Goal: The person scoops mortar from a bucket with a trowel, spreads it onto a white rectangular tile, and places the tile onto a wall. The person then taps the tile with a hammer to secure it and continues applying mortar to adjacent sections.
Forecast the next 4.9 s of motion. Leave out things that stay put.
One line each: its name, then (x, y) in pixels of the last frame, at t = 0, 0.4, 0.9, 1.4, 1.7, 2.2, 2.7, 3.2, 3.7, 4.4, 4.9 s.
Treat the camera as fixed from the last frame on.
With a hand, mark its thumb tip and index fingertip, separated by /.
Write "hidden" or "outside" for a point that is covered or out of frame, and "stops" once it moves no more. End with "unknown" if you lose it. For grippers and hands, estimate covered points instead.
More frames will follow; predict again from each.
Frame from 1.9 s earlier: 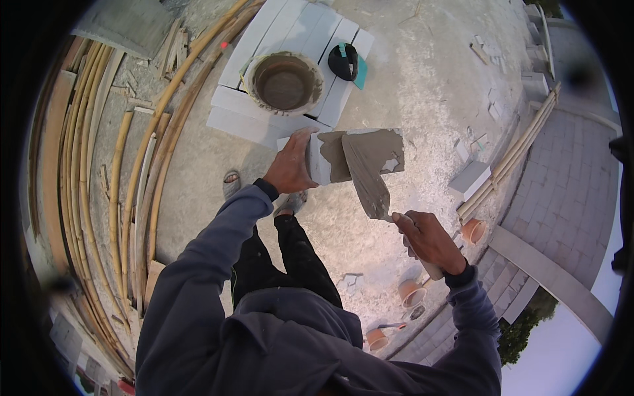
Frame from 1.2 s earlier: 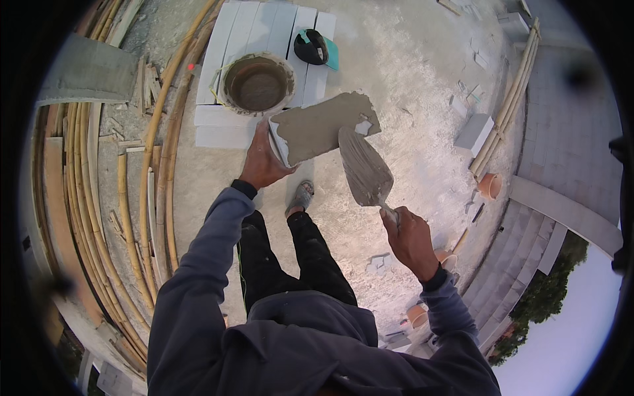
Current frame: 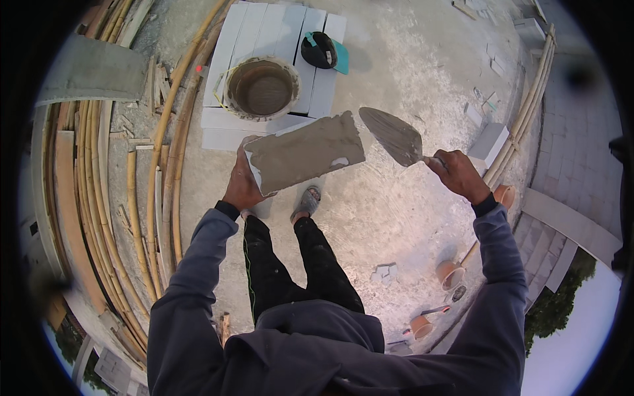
pointed masonry trowel: (401, 144) (387, 137) (347, 152) (343, 154) (307, 195) (345, 197) (322, 117) (405, 223) (403, 98) (386, 127) (383, 126)
white block with mortared edge: (302, 153) (298, 156) (294, 146) (315, 116) (314, 108) (324, 104) (354, 97) (325, 106) (307, 153) (301, 157) (297, 159)
left hand: (279, 187)/(257, 138) (275, 190)/(255, 145) (281, 179)/(254, 132) (299, 155)/(265, 105) (298, 148)/(260, 98) (305, 141)/(268, 94) (325, 145)/(289, 96) (313, 143)/(278, 95) (273, 178)/(266, 131) (267, 180)/(258, 134) (251, 183)/(240, 141)
right hand: (426, 159)/(438, 166) (418, 143)/(432, 148) (344, 197)/(354, 200) (343, 193)/(342, 208) (317, 235)/(328, 243) (346, 241)/(356, 239) (333, 155)/(344, 145) (389, 250)/(395, 246) (406, 132)/(415, 126) (390, 158)/(398, 156) (389, 157)/(395, 156)

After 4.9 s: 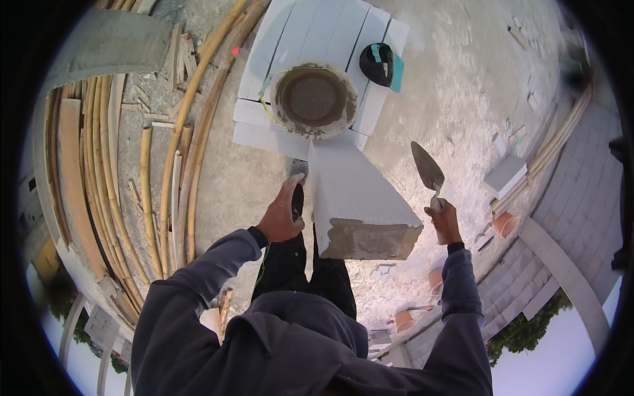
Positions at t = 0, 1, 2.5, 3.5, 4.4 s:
pointed masonry trowel: (431, 175) (459, 255) outside outside (319, 387)
mortar bucket with green handle grip: (313, 100) (281, 77) outside outside outside
left hand: (305, 221)/(297, 178) (252, 50)/(248, 56) outside outside outside
right hand: (429, 208)/(434, 206) (440, 280)/(441, 281) outside outside (321, 390)/(313, 390)

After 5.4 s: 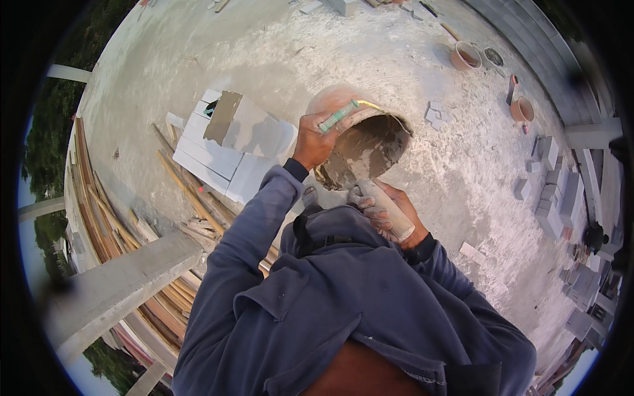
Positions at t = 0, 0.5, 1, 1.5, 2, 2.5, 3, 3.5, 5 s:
pointed masonry trowel: (347, 176) (393, 109) (387, 106) (392, 94) (349, 133) (356, 66) (325, 47) outside outside
mortar bucket with green handle grip: (359, 137) (349, 130) (347, 122) (361, 93) (392, 103) (343, 74) (331, 52) outside outside
left hand: (347, 121)/(343, 123) (324, 94)/(323, 95) (333, 94)/(333, 88) (358, 62)/(349, 60) (374, 64)/(363, 65) (261, 17)/(266, 25) outside unknown
right hand: (377, 176)/(360, 184) (402, 149)/(413, 147) (392, 141)/(398, 135) (388, 124)/(397, 128) (376, 139)/(362, 155) (390, 98)/(381, 110) (372, 98)/(374, 92) (380, 21)/outside (348, 32)/(354, 28)

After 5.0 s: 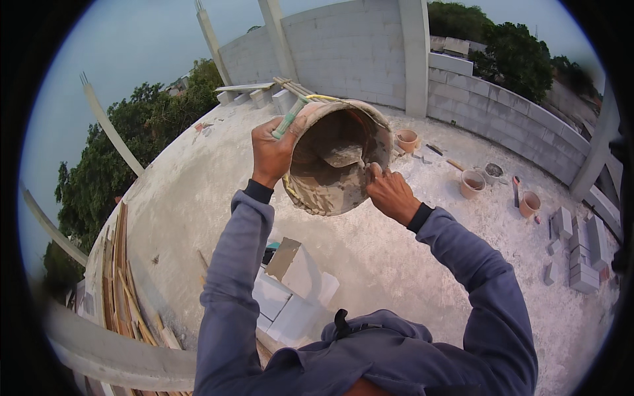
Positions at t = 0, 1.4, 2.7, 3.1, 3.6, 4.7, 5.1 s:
pointed masonry trowel: (346, 155) (341, 138) (344, 156) (335, 138) (343, 136) (353, 159) (357, 146)
mortar bucket with green handle grip: (335, 155) (321, 138) (333, 143) (338, 141) (338, 141) (346, 152) (347, 154)
left hand: (303, 118)/(304, 126) (283, 136)/(282, 144) (276, 121)/(276, 129) (273, 109)/(277, 113) (274, 109)/(277, 110) (297, 113)/(298, 116) (308, 120)/(306, 127)
right hand: (374, 184)/(376, 180) (328, 166)/(332, 165) (370, 173)/(368, 160) (368, 165)/(369, 155) (364, 170)/(367, 161) (384, 185)/(388, 185) (378, 184)/(382, 181)

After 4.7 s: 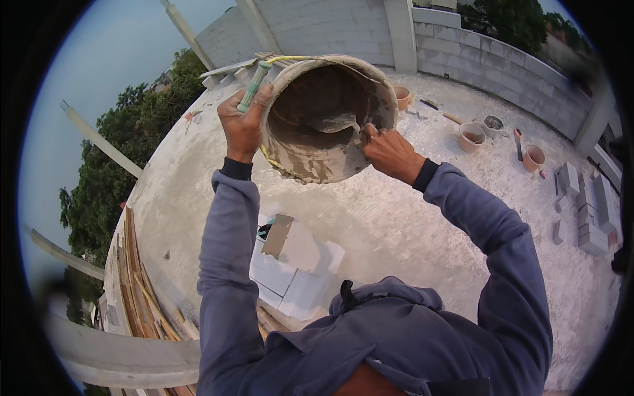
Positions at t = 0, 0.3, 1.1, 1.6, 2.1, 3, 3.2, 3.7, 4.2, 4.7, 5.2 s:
pointed masonry trowel: (339, 124) (341, 110) (347, 155) (308, 153) (259, 181) (304, 251) (309, 260) (330, 266) (336, 253) (324, 246) (325, 226)
white block with mortared edge: (288, 242) (288, 242) (288, 242) (288, 242) (288, 242) (288, 242) (288, 242) (288, 242) (288, 242) (269, 230) (273, 232)
mortar bucket with green handle grip: (326, 119) (327, 120) (343, 112) (321, 108) (224, 189) (277, 277) (281, 278) (282, 280) (290, 287) stops
left hand: (268, 88)/(271, 91) (280, 93)/(281, 99) (340, 88)/(323, 100) (280, 90)/(280, 93) (164, 209)/(166, 205) (279, 288)/(285, 286) (282, 289)/(288, 288) (281, 290)/(294, 290) (308, 266)/(293, 267) (309, 254)/(287, 252) (309, 254)/(287, 251)
right hand: (374, 146)/(378, 146) (368, 146)/(371, 143) (360, 158)/(372, 160) (334, 148)/(331, 165) (303, 174)/(294, 196) (314, 271)/(312, 258) (317, 276)/(315, 266) (328, 281)/(327, 271) (342, 269)/(338, 254) (344, 247)/(332, 239) (342, 228)/(329, 221)

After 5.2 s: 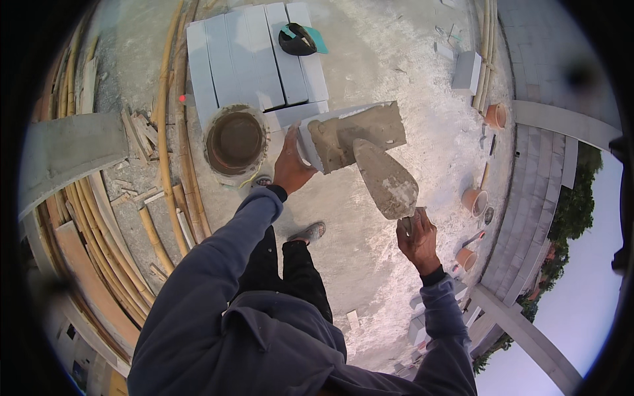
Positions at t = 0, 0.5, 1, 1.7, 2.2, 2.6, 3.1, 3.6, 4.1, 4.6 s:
pointed masonry trowel: (391, 188) (379, 146) (372, 99) (394, 116) (365, 114) (432, 151) (388, 159) (340, 188) (403, 161) (413, 164)
white block with mortared edge: (351, 137) (345, 136) (334, 137) (334, 134) (326, 132) (336, 130) (355, 136) (360, 136) (355, 134) (354, 134)
left hand: (320, 165)/(296, 123) (320, 166)/(297, 123) (317, 165)/(298, 124) (315, 171)/(298, 125) (315, 168)/(299, 125) (314, 170)/(298, 125) (308, 167)/(292, 132) (303, 168)/(295, 151) (303, 168)/(298, 151) (300, 167)/(288, 147)
right hand: (403, 222)/(408, 204) (400, 203)/(401, 181) (435, 129)/(425, 114) (437, 152)/(433, 138) (425, 128)/(414, 118) (461, 206)/(457, 192) (402, 195)/(399, 207) (350, 221)/(357, 220) (423, 185)/(417, 196) (428, 179)/(429, 187)

